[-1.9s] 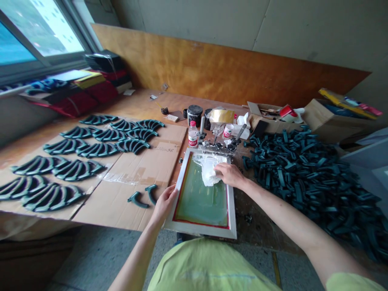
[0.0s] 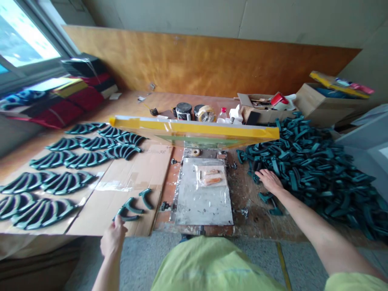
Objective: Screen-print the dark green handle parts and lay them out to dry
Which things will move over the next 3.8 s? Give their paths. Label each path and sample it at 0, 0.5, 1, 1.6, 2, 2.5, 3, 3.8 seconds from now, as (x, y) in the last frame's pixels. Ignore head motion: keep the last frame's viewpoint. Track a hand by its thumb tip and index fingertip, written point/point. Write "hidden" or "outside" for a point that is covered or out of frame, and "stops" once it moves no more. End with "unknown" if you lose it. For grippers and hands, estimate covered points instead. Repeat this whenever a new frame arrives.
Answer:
screen-printing frame with green mesh: (195, 136) (195, 136) (198, 181) (198, 193) (197, 194) (195, 188) (198, 136) (198, 136)
small squeegee: hidden hidden (207, 143) (210, 172) (207, 176) (207, 139) stops
left hand: (123, 216)/(126, 226) (147, 153)/(154, 154) (151, 166)/(163, 169) (171, 189)/(170, 183) (171, 188)/(170, 183) (154, 171)/(166, 173) (178, 166)/(185, 168) (199, 189)/(205, 192)
right hand: (263, 178)/(255, 175) (209, 179)/(209, 175) (228, 159)/(233, 157) (214, 174)/(208, 176) (212, 177)/(206, 179) (219, 141)/(219, 131) (212, 176)/(212, 178) (211, 180)/(205, 180)

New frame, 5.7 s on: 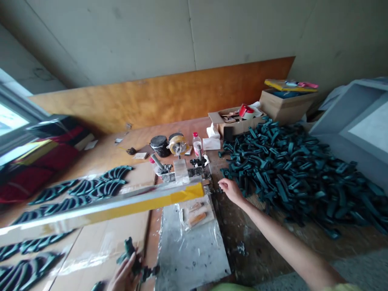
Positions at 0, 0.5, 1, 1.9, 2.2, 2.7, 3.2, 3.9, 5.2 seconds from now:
white wiping tissue: hidden (203, 160) (214, 164) (186, 236) (185, 236) (210, 212) (179, 246) (181, 241) (202, 229)
dark green curved handle: (130, 252) hidden hidden (187, 247) (186, 248) (190, 248) (182, 249) (180, 248) (192, 250)
right hand: (219, 185)/(217, 185) (206, 159)/(207, 159) (216, 163)/(216, 163) (186, 245)/(188, 249) (184, 242)/(190, 242) (205, 216)/(213, 224) (178, 253)/(181, 257) (180, 247)/(182, 248) (201, 224)/(208, 225)

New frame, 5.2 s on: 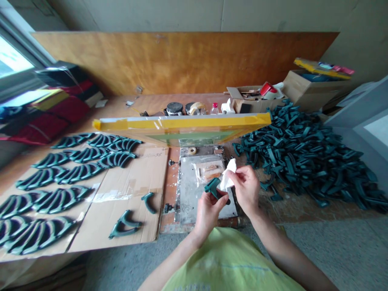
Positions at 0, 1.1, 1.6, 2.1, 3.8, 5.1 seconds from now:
white wiping tissue: (227, 175) (240, 166) (236, 145) hidden hidden hidden
left hand: (228, 196)/(224, 195) (231, 197)/(226, 196) (221, 192)/(214, 194) unknown
right hand: (228, 171)/(233, 174) (238, 164)/(242, 165) (234, 144)/(234, 144) (232, 151)/(232, 145) (243, 157)/(240, 155) (226, 145)/(224, 141)

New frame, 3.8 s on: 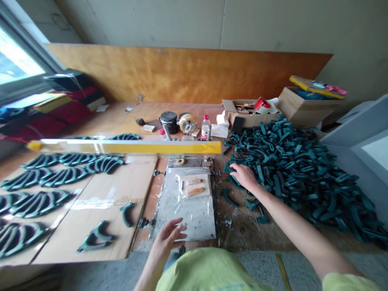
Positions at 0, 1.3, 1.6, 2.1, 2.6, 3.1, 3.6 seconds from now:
screen-printing frame with green mesh: (142, 149) hidden (177, 207) (178, 206) (177, 206) (174, 207) (171, 150)
small squeegee: (188, 147) (188, 147) (192, 158) (192, 169) (193, 179) (187, 166) hidden
dark green curved handle: (233, 169) hidden hidden hidden hidden hidden (184, 187)
right hand: (229, 172)/(227, 170) (211, 160)/(210, 154) (191, 166)/(190, 159) (193, 171)/(192, 170) (194, 181)/(192, 185) (186, 173)/(181, 164) (202, 177)/(201, 172)

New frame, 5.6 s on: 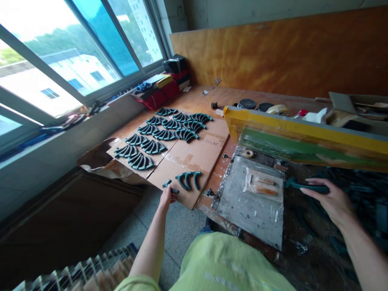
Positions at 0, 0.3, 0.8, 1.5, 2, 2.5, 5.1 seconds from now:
screen-printing frame with green mesh: (297, 141) (297, 141) (297, 141) (248, 196) (246, 195) (248, 196) (284, 141)
small squeegee: hidden hidden hidden (270, 155) (263, 185) (266, 179) hidden
dark green curved handle: (170, 187) (177, 184) (189, 186) (189, 186) (189, 186) (189, 186) (175, 183)
dark green curved handle: (306, 187) (267, 184) (263, 182) hidden hidden hidden (169, 189)
left hand: (171, 184)/(174, 189) (177, 183)/(175, 188) (187, 168)/(188, 174) (223, 180)/(220, 172) (222, 182)/(220, 176) (223, 181)/(220, 175) (198, 180)/(186, 181)
right hand: (302, 188)/(307, 181) (268, 187)/(269, 186) (260, 186)/(256, 178) (281, 163)/(282, 151) (272, 186)/(263, 188) (265, 181)/(259, 177) (309, 207)/(307, 199)

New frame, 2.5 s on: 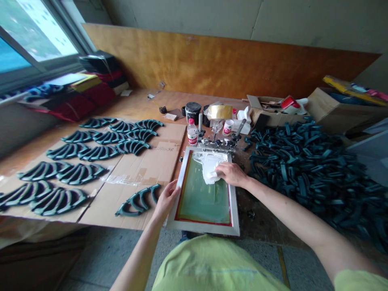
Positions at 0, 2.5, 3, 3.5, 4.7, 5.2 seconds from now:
screen-printing frame with green mesh: (206, 192) (216, 137) (216, 137) (216, 137) (209, 179) (207, 191)
small squeegee: (218, 171) hidden hidden (216, 138) (216, 138) (216, 159)
dark green curved handle: (135, 205) (133, 201) (129, 184) (118, 159) (119, 163) (119, 163)
dark green curved handle: (127, 213) (125, 210) (122, 188) (110, 162) stops
dark green curved handle: hidden (117, 221) (112, 195) (102, 164) stops
dark green curved handle: (144, 199) (143, 195) (139, 183) (126, 159) stops
dark green curved handle: (154, 193) (153, 190) (150, 184) (136, 161) (131, 163) (131, 163)
left hand: (181, 187)/(179, 181) (157, 194)/(142, 201) (148, 191)/(140, 189) (133, 167)/(126, 164) (169, 163)/(176, 167) (182, 185)/(179, 178)
right hand: (218, 173)/(213, 172) (252, 181)/(250, 176) unknown

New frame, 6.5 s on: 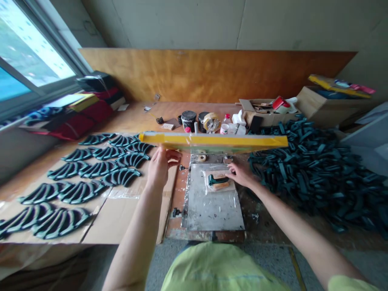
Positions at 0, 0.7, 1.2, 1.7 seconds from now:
screen-printing frame with green mesh: (212, 144) (211, 141) (211, 141) (210, 188)
dark green curved handle: (218, 180) (164, 186) (164, 191) hidden
dark green curved handle: hidden (251, 190) (218, 180) hidden
left hand: (164, 143)/(173, 149) (167, 188)/(167, 194) (167, 159)/(168, 163) (169, 176)/(178, 176)
right hand: (229, 174)/(228, 167) (250, 193)/(249, 188) (225, 183)/(220, 181) (235, 172)/(231, 170)

